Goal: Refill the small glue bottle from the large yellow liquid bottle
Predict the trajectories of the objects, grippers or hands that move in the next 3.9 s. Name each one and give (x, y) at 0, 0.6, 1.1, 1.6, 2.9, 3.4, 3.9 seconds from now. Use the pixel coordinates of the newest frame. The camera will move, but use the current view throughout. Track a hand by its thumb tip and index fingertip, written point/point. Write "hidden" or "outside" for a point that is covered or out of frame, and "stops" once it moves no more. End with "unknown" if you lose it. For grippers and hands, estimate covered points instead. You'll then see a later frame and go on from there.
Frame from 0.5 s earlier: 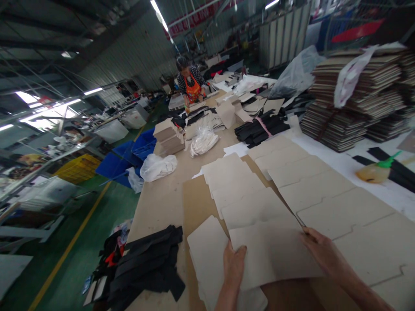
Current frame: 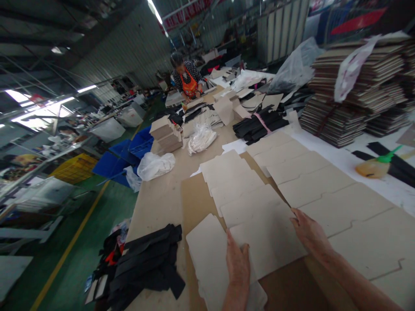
stack of beige cardboard sheets: (211, 261) (221, 275) (215, 285) outside hidden hidden outside
beige cardboard sheet: hidden hidden hidden hidden (230, 310) (293, 286) (300, 290)
left hand: (243, 245)/(227, 231) (219, 295)/(207, 282) unknown
right hand: (292, 218)/(289, 212) (248, 252)/(240, 244) (219, 253)/(223, 245) (225, 299)/(226, 296) (248, 295)/(241, 292) (322, 295)/(317, 286) (314, 310)/(331, 297)

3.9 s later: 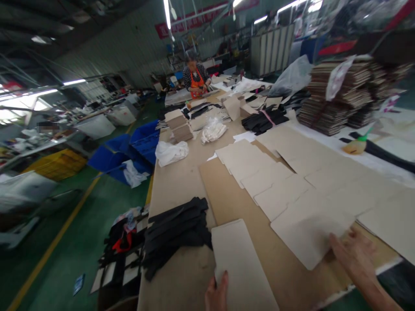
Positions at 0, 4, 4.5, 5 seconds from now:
stack of beige cardboard sheets: (241, 270) (235, 229) (218, 240) (200, 252)
beige cardboard sheet: hidden (203, 189) (202, 179) (202, 172)
left hand: (224, 269)/(224, 272) (119, 246)/(116, 244) (119, 234)/(103, 244) (163, 256)/(166, 258)
right hand: (325, 232)/(334, 227) (210, 169)/(211, 171) unknown

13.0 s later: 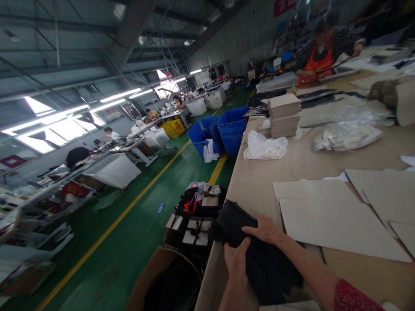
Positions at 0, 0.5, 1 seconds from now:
pile of black fabric strips: (254, 251) (249, 237) (249, 229)
right hand: (243, 227)/(254, 222) (247, 213)/(255, 213) (247, 211)/(255, 211)

